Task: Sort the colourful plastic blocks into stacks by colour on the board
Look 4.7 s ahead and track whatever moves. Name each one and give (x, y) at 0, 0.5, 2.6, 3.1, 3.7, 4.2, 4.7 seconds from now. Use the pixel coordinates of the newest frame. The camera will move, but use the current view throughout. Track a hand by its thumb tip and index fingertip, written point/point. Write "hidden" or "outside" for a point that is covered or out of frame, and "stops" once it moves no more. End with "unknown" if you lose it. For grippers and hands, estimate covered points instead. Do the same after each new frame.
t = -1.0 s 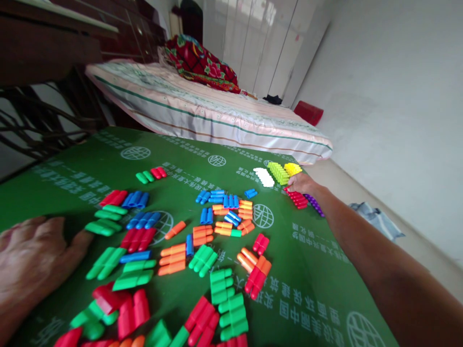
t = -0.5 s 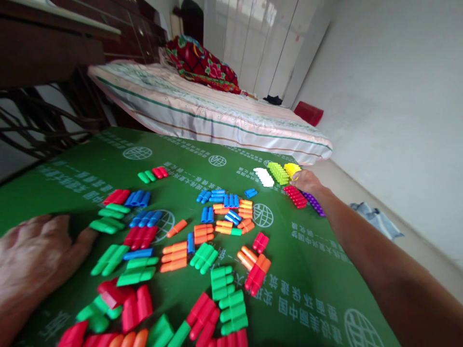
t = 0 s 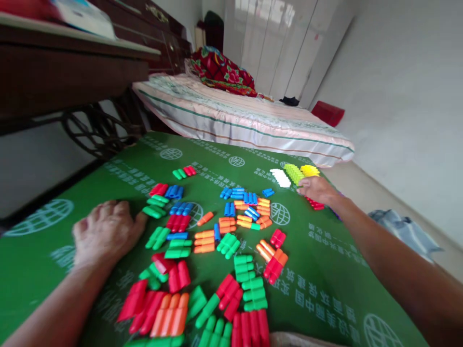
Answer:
red plastic block: (178, 223) (178, 223) (316, 190) (313, 190) (313, 190) stops

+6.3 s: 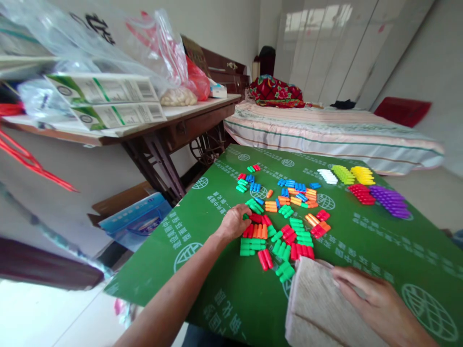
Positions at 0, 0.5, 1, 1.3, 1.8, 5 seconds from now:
red plastic block: (247, 216) hidden hidden hidden (297, 249) hidden
left hand: (252, 220)/(251, 216) (256, 219)/(255, 218) (258, 221)/(253, 218) (257, 217)/(256, 218) (302, 257)/(297, 268) unknown
right hand: (338, 281)/(329, 278) (331, 284)/(321, 282) (324, 280)/(313, 281) (326, 278)/(317, 281) (308, 263)/(302, 244) (372, 185)/(371, 190)

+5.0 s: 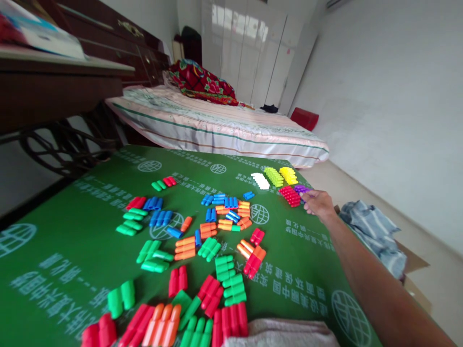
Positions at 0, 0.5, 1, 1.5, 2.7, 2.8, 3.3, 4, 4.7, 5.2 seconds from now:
orange plastic block: (163, 325) (163, 325) (163, 325) (163, 325) outside outside stops
right hand: (301, 194)/(300, 198) (278, 273)/(273, 268) (262, 340)/(257, 315) outside/(259, 323) (263, 343)/(261, 327) (264, 344)/(261, 328) (264, 342)/(260, 329) (264, 339)/(259, 330) (262, 323)/(257, 331) (260, 320)/(256, 329)

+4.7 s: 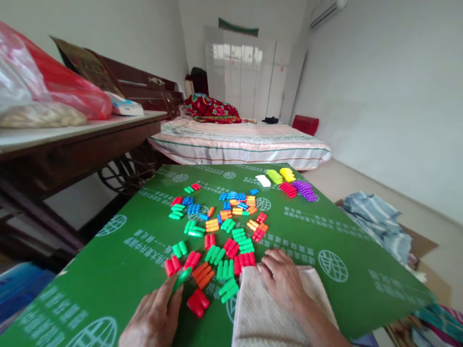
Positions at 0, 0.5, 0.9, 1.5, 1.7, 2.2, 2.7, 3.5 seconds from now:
green plastic block: hidden hidden (162, 306) (181, 307) (190, 308) (233, 304) (243, 320) (249, 312)
right hand: (264, 264)/(262, 271) (264, 263)/(262, 270) (265, 264)/(262, 271) (264, 264)/(262, 270) (264, 264)/(261, 270) (236, 302)/(231, 279) (246, 311)/(238, 282) (263, 309)/(256, 282)

